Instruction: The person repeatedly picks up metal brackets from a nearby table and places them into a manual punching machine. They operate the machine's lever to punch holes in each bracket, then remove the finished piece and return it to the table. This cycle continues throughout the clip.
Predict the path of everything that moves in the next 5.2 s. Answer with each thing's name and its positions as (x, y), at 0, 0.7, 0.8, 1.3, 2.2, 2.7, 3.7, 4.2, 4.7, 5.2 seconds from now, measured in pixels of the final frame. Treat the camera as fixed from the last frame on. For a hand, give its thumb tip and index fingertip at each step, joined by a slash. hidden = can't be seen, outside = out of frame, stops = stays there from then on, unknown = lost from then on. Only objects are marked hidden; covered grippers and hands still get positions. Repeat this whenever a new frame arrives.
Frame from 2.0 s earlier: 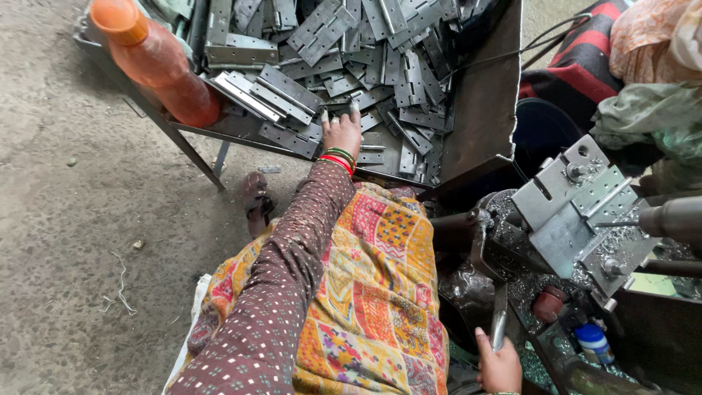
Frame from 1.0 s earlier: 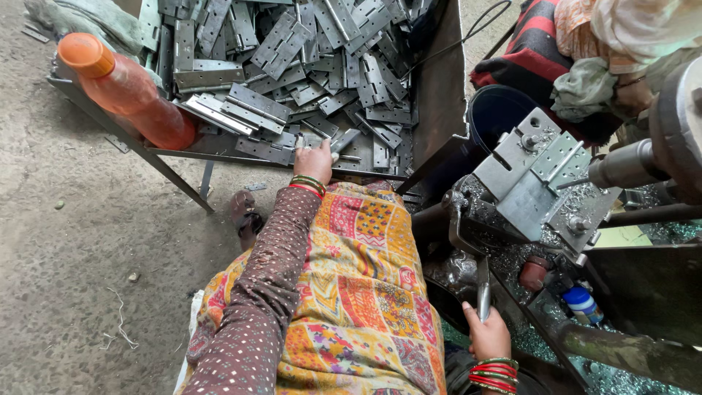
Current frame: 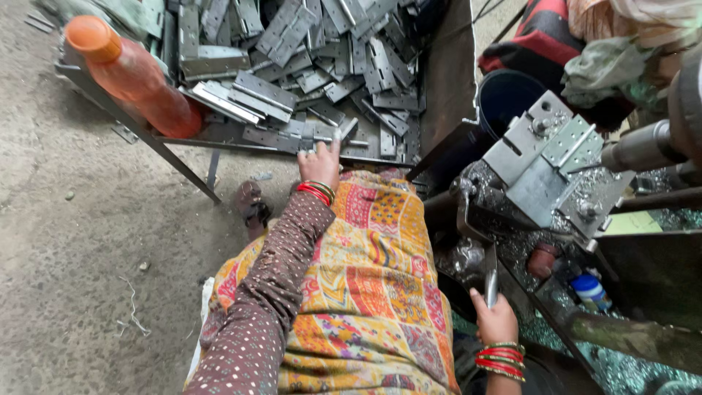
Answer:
metal machine lever handle: (490, 279) (489, 283) (486, 282) (496, 313) hidden hidden (486, 278) (474, 279) (476, 273) (467, 279)
steel hinge bracket: (346, 132) (360, 132) (396, 149) (507, 296) (485, 293) (488, 291) (534, 190) (540, 184) stops
left hand: (328, 157)/(335, 133) (350, 157)/(344, 138) (374, 179)/(370, 154) (468, 310)/(488, 298) (465, 286)/(465, 283) (473, 288)/(478, 289) (523, 215)/(519, 198) (528, 215)/(522, 193) (530, 212)/(520, 197) (519, 200)/(518, 191)
right hand: (473, 292)/(482, 312) (471, 292)/(490, 300) (470, 290)/(499, 281) (519, 294)/(502, 282) (512, 305)/(506, 292) (509, 303)/(504, 306) (467, 290)/(488, 294) (458, 290)/(473, 294) (458, 287)/(478, 287) (454, 289)/(470, 291)

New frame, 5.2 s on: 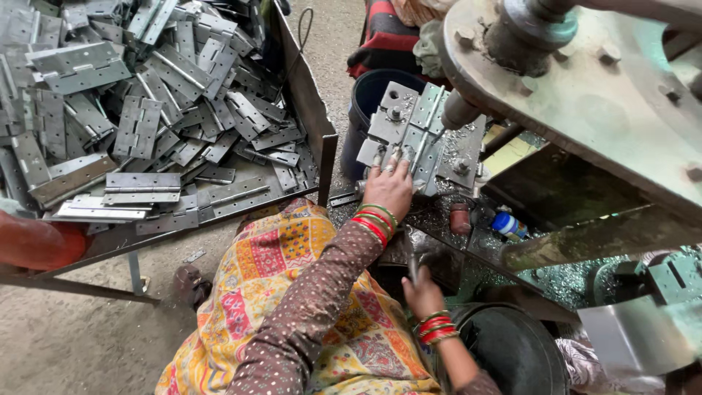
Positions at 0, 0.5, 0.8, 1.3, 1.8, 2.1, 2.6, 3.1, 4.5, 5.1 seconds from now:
metal machine lever handle: (411, 261) (409, 264) (416, 255) (417, 260) (414, 262) (420, 257) (417, 266) (428, 252) (422, 258) (417, 253)
steel hinge bracket: (419, 151) (422, 144) (425, 132) (427, 129) (434, 116) (433, 123) (433, 123) (426, 185) (423, 160) (419, 156)
left hand: (407, 178)/(405, 169) (412, 182)/(405, 172) (414, 166)/(413, 161) (406, 167)/(406, 169) (423, 146)/(420, 146) (422, 150)/(420, 151) (422, 153)/(418, 155) (418, 210)/(422, 197) (419, 179)/(414, 165) (413, 178)/(408, 169)
right hand: (406, 274)/(421, 270) (399, 275)/(412, 270) (408, 273)/(426, 273) (407, 277)/(426, 276) (406, 274)/(424, 262) (410, 275)/(427, 274) (407, 278)/(427, 268) (423, 265)/(439, 256) (412, 275)/(425, 270) (409, 273)/(426, 270)

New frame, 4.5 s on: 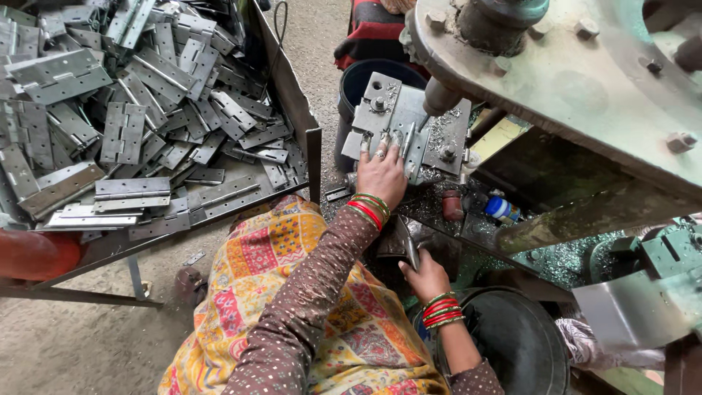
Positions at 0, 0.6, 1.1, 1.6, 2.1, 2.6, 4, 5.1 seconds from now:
steel hinge bracket: (406, 150) (401, 146) (402, 149) (407, 132) (410, 119) (409, 113) stops
steel hinge bracket: (160, 223) (160, 223) (160, 223) (160, 223) (160, 223) (160, 223) (147, 222) (350, 161)
left hand: (401, 170)/(396, 156) (396, 169)/(390, 160) (399, 171)/(392, 157) (396, 162)/(391, 155) (405, 146)/(400, 139) (400, 140)/(396, 140) (171, 210)/(160, 205) (336, 170)/(324, 151)

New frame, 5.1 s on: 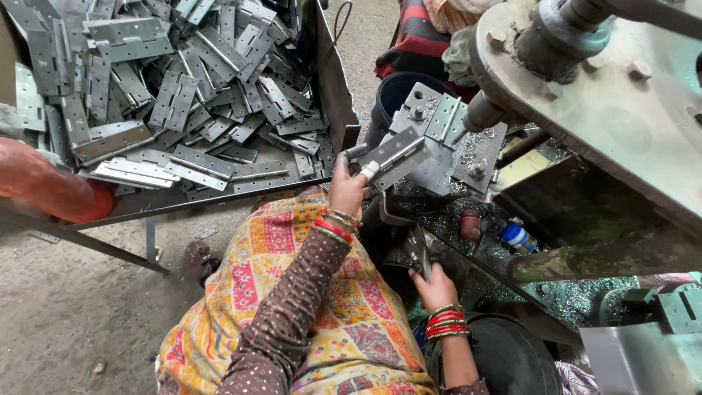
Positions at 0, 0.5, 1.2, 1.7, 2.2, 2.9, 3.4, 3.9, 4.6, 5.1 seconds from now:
steel hinge bracket: (450, 121) (450, 121) (450, 121) (450, 121) (450, 121) (450, 121) (462, 100) hidden hidden hidden
steel hinge bracket: (393, 158) (354, 138) (349, 130) (345, 127) (429, 167) (440, 151) (447, 139) (443, 146) (455, 123) (458, 120)
left hand: (375, 165)/(365, 145) (324, 145)/(316, 138) (320, 144)/(311, 137) (321, 148)/(311, 140) (403, 180)/(389, 165) (425, 180)/(420, 168) (431, 171)/(428, 167) (431, 172)/(428, 165) (437, 152)/(435, 152) (444, 146)/(438, 146)

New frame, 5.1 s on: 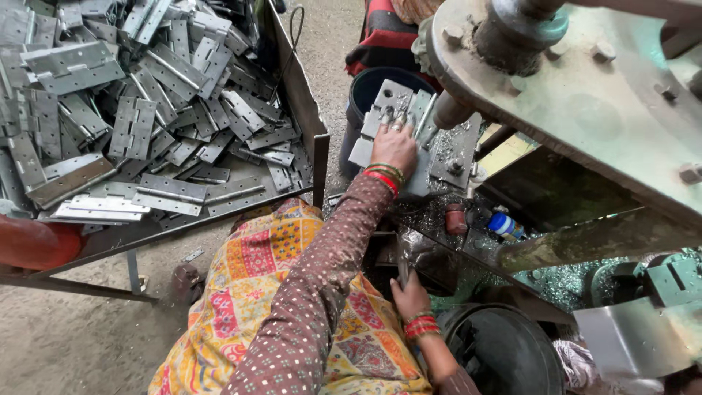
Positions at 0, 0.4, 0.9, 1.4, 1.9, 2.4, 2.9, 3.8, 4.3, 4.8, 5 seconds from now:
metal machine lever handle: (403, 269) (417, 253) (409, 261) (409, 255) (404, 264) (407, 256) (399, 270) (406, 263) (410, 257) (401, 262) (405, 258)
steel hinge bracket: (421, 118) (412, 181) (394, 150) (396, 158) (411, 157) (407, 157) (406, 162) (417, 130) (420, 121) stops
left hand: (413, 145)/(408, 144) (399, 204)/(401, 189) (386, 147)/(382, 137) (405, 182)/(374, 157) (404, 179)/(402, 162) (404, 190)/(396, 174) (395, 185)/(398, 168) (408, 159)/(407, 153) (404, 152)/(405, 143) (406, 147)/(403, 146) (408, 148)/(406, 147)
right hand: (393, 278)/(407, 275) (403, 270)/(423, 270) (398, 271)/(415, 270) (397, 272)/(417, 270) (393, 275)/(408, 273) (395, 276)/(412, 275) (391, 276)/(406, 276) (397, 275)/(412, 276) (399, 280)/(415, 282) (392, 274)/(407, 271) (397, 274)/(410, 275)

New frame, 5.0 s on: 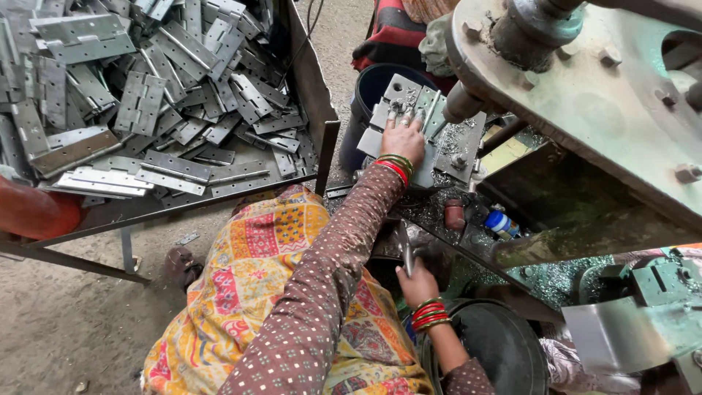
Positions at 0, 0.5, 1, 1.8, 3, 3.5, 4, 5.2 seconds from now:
metal machine lever handle: (407, 252) (412, 266) (425, 253) (411, 249) (401, 259) (401, 258) (397, 262) (417, 254)
steel hinge bracket: (173, 172) (173, 172) (164, 173) (337, 149) (420, 149) (426, 138) (427, 130) (424, 168)
left hand: (419, 143)/(416, 142) (402, 151)/(402, 138) (200, 182)/(161, 181) (328, 164)/(329, 147) (412, 177)/(407, 167) (411, 166)/(408, 157) (416, 156)/(415, 151) (412, 195)/(414, 178)
right hand: (398, 268)/(411, 270) (397, 272)/(408, 272) (412, 269)/(423, 274) (400, 265)/(414, 267) (392, 269)/(403, 269) (388, 270)/(400, 268) (391, 271)/(403, 271) (404, 265)/(420, 268)

